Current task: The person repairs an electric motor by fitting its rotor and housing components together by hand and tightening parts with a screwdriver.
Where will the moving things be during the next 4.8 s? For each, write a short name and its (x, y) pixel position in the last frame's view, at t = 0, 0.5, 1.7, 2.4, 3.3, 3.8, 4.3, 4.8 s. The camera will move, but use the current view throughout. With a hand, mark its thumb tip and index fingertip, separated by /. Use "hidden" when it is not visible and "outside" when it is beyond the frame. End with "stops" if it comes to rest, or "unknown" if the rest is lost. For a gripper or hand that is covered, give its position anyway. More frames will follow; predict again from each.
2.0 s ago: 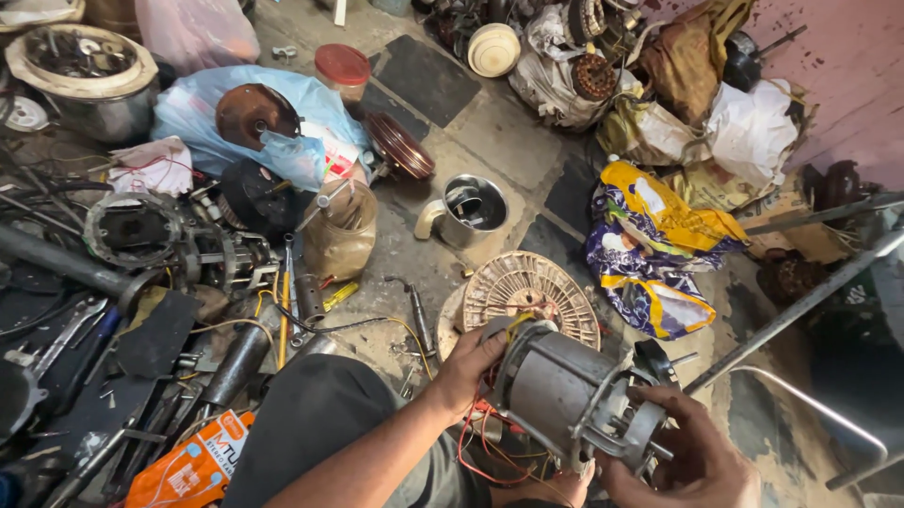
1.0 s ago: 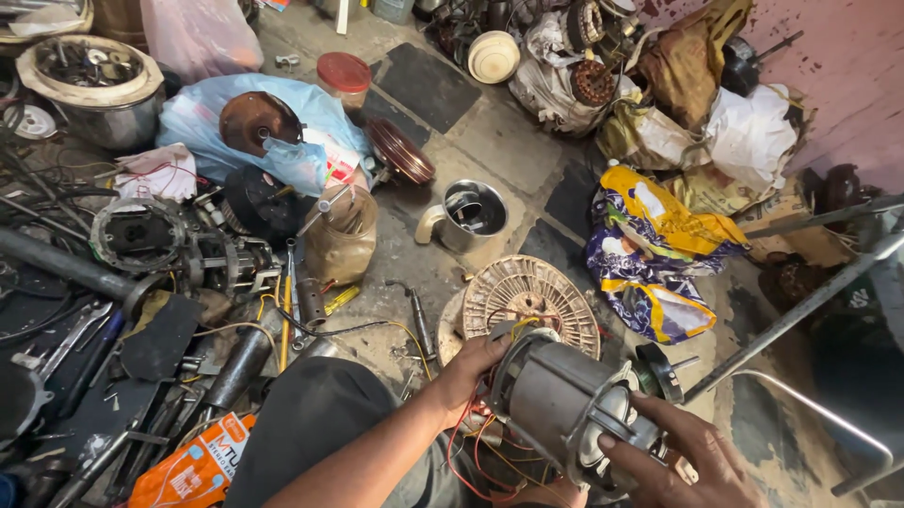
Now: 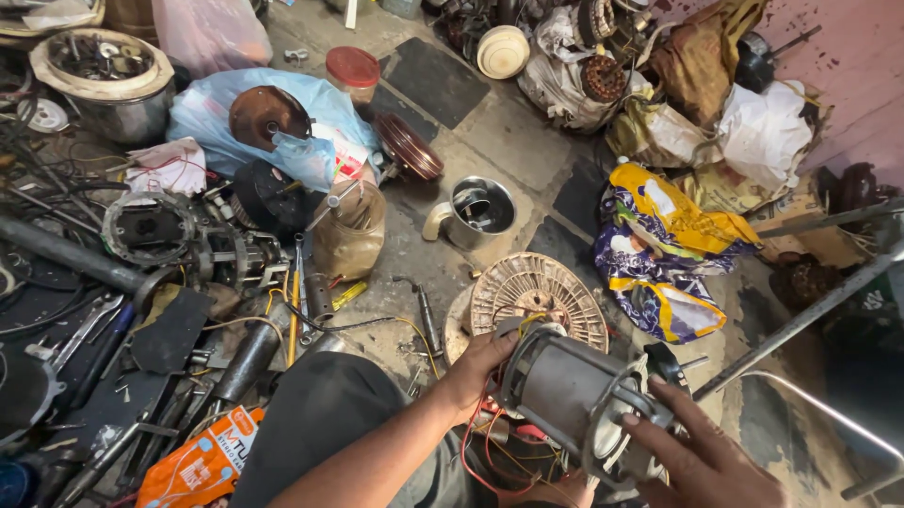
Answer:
electric motor with red and yellow wires: (573, 395) (568, 376) (598, 395) (587, 391) (583, 391) (587, 395) (584, 400) (578, 401)
right hand: (645, 476)/(635, 422) (644, 454)/(686, 367) (679, 472)/(703, 402) (654, 461)/(680, 385) (643, 463)/(654, 424) (640, 460)/(665, 404) (640, 479)/(664, 413) (632, 486)/(645, 423)

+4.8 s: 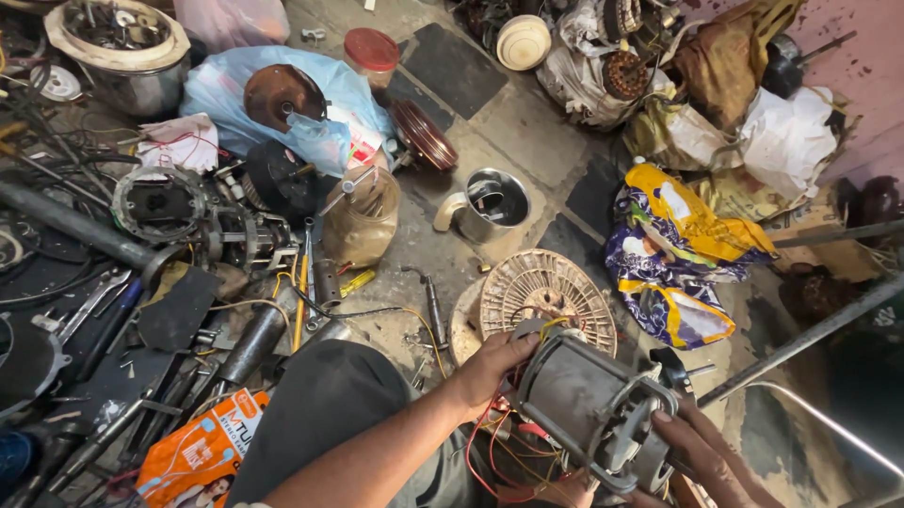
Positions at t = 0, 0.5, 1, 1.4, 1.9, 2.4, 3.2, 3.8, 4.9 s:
electric motor with red and yellow wires: (588, 402) (582, 402) (586, 399) (582, 401) (569, 388) (560, 396) (570, 395) (581, 394) (595, 404)
left hand: (532, 336)/(554, 345) (529, 342)/(547, 345) (527, 341)/(546, 345) (524, 345)/(544, 347) (514, 337)/(534, 345) (509, 342)/(532, 328) (515, 345)/(541, 334) (525, 345)/(546, 343) (530, 352)/(551, 344)
right hand: (637, 490)/(655, 428) (655, 480)/(644, 431) (659, 467)/(657, 426) (654, 460)/(644, 423) (640, 455)/(627, 408) (619, 435)/(647, 408) (632, 434)/(655, 401) (646, 423)/(666, 385) (653, 433)/(667, 401)

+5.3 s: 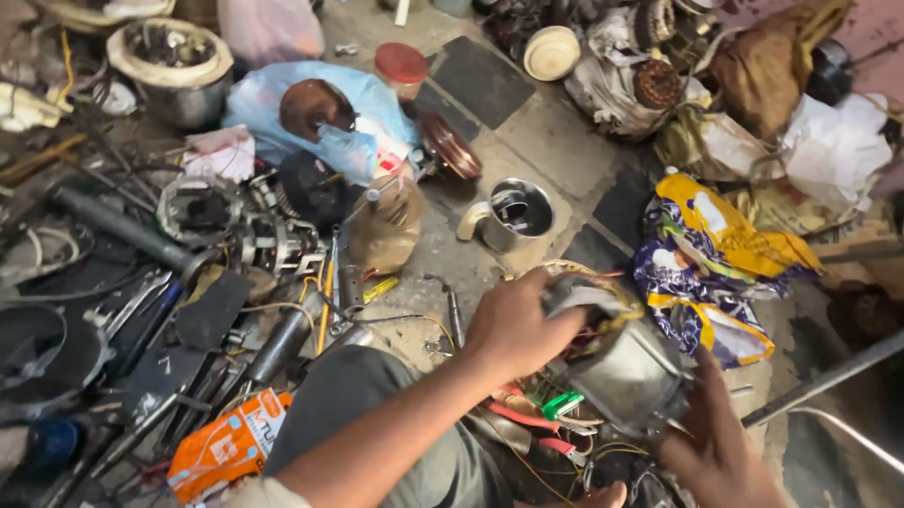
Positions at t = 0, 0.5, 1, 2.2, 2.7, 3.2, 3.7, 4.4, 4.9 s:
electric motor with red and yellow wires: (619, 360) (644, 355) (647, 360) (644, 325) (644, 325) (622, 340) (606, 335) (573, 340) (603, 343)
left hand: (579, 310)/(561, 284) (668, 345)/(667, 311) (686, 373)/(691, 319) (422, 338)/(425, 335) (520, 389)/(527, 394) (559, 347)/(565, 345) (562, 296)/(568, 293) (539, 313)/(541, 309) (661, 380)/(646, 294)
right hand: (665, 433)/(712, 342) (655, 385)/(644, 355) (617, 406)/(632, 373) (435, 343)/(433, 330) (673, 412)/(682, 403) (645, 355)/(648, 332) (678, 360)/(671, 349) (684, 356)/(683, 349) (648, 365)/(648, 341)

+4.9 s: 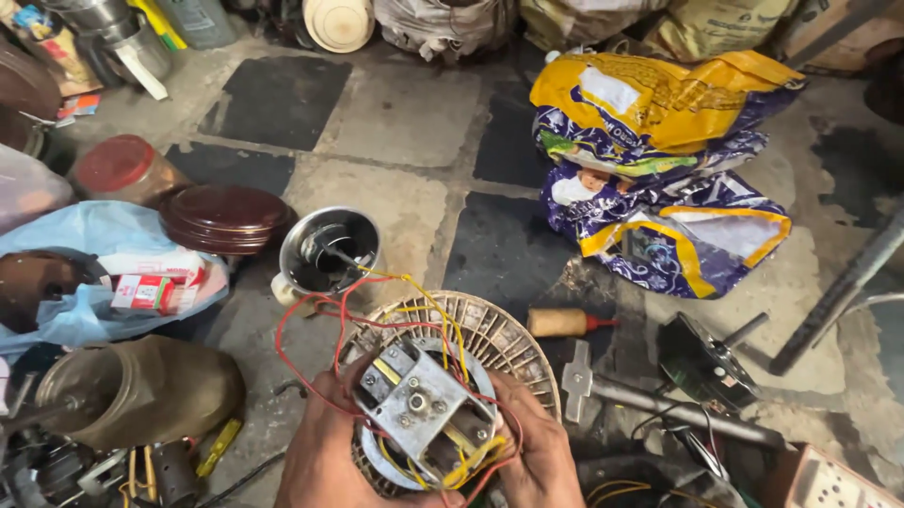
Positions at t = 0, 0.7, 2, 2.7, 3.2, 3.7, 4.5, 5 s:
electric motor with red and yellow wires: (421, 412) (420, 401) (420, 397) (419, 392) (452, 394) (452, 394) (441, 407) (434, 403)
left hand: (453, 492)/(385, 348) (402, 476)/(384, 329) (470, 426)/(405, 334) (469, 441)/(415, 345) (344, 412)/(342, 342) (315, 396)/(319, 386) (354, 420)/(345, 418) (360, 424)/(354, 422)
right hand: (484, 422)/(474, 381) (480, 424)/(481, 366) (485, 406)/(488, 376) (484, 406)/(487, 381) (556, 393)/(554, 370) (540, 399)/(537, 381) (509, 426)/(504, 402) (524, 406)/(524, 371)

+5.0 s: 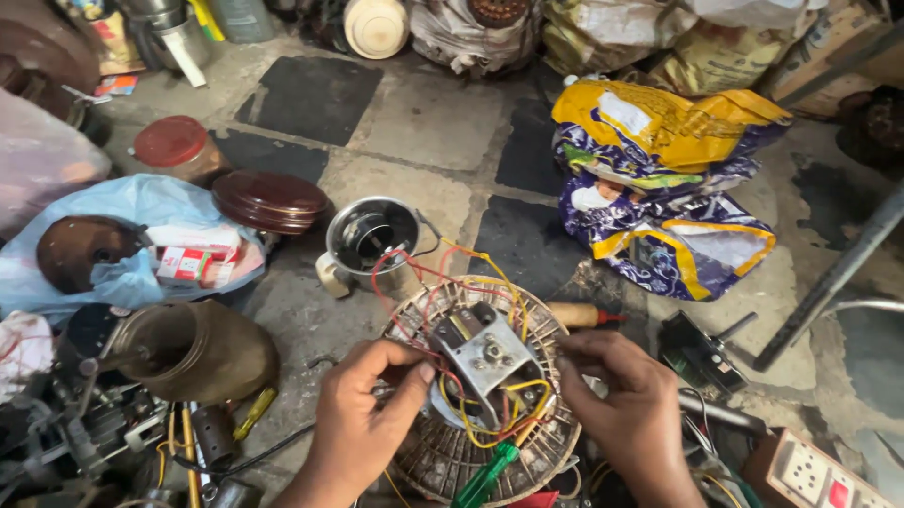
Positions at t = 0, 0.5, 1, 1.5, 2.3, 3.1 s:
right hand: (566, 366)/(568, 336) (550, 383)/(546, 363) (560, 391)/(555, 368) (559, 389)/(551, 369) (558, 391)/(548, 374) (551, 396)/(542, 376)

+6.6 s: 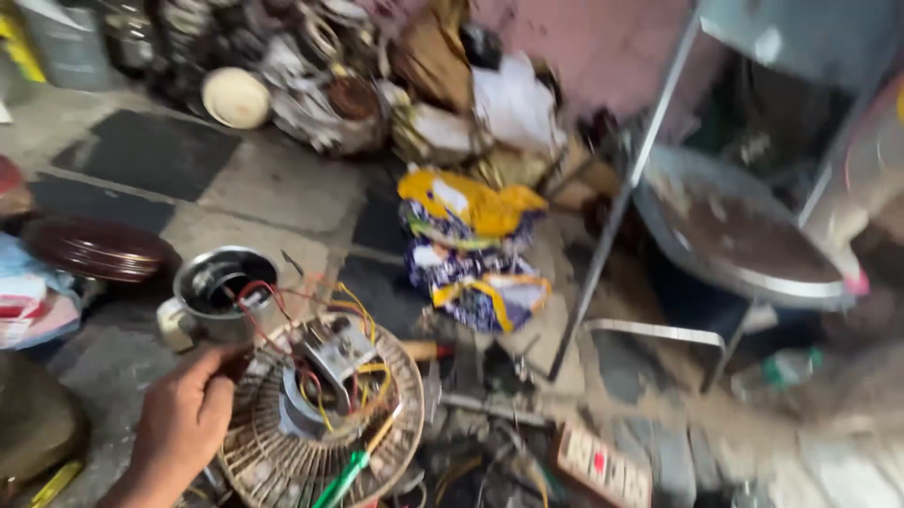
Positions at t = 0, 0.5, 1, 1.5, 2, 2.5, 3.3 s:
left hand: (224, 372)/(239, 342) (203, 373)/(224, 338) (204, 368)/(232, 335) (213, 379)/(246, 355) (197, 392)/(232, 369) (207, 373)/(234, 357) (231, 369)/(241, 356)

